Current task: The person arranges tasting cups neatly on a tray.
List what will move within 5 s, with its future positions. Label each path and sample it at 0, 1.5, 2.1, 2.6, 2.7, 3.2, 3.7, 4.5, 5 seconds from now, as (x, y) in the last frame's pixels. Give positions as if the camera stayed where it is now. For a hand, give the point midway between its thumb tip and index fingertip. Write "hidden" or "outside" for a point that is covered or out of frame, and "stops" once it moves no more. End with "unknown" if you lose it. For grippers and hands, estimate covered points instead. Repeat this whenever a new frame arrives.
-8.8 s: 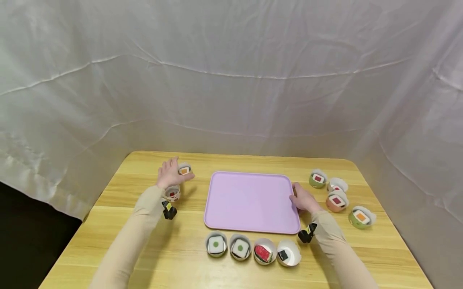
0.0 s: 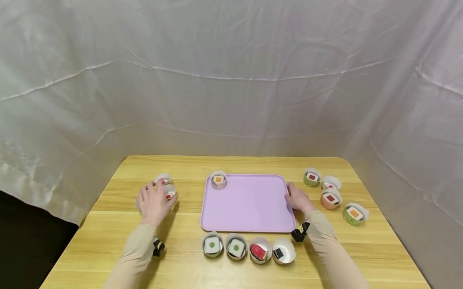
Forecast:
white cup with red-dotted sushi: (169, 194) (168, 193) (168, 192) (174, 189) (176, 188) (187, 185) (201, 181) (221, 180) (230, 182)
left hand: (171, 189) (168, 191) (168, 188) (174, 185) (176, 185) (189, 182) (204, 178) (226, 179) (234, 180)

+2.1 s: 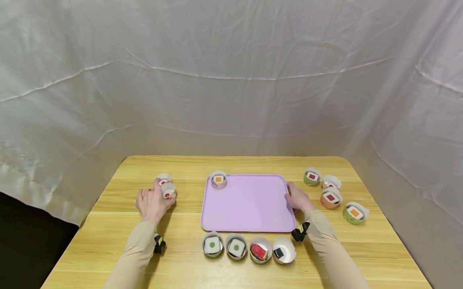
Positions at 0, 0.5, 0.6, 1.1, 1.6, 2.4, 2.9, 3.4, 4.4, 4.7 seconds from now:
white cup with red-dotted sushi: (168, 192) (173, 189) (176, 188) (186, 185) (200, 181) (221, 180) (230, 182) (234, 183) stops
left hand: (168, 189) (174, 186) (176, 185) (189, 182) (204, 178) (226, 179) (234, 180) stops

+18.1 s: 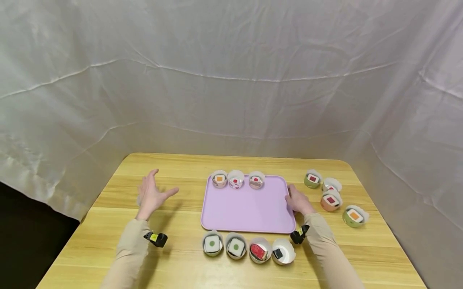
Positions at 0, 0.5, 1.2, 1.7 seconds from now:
left hand: (168, 179) (157, 186) (155, 194) (153, 196)

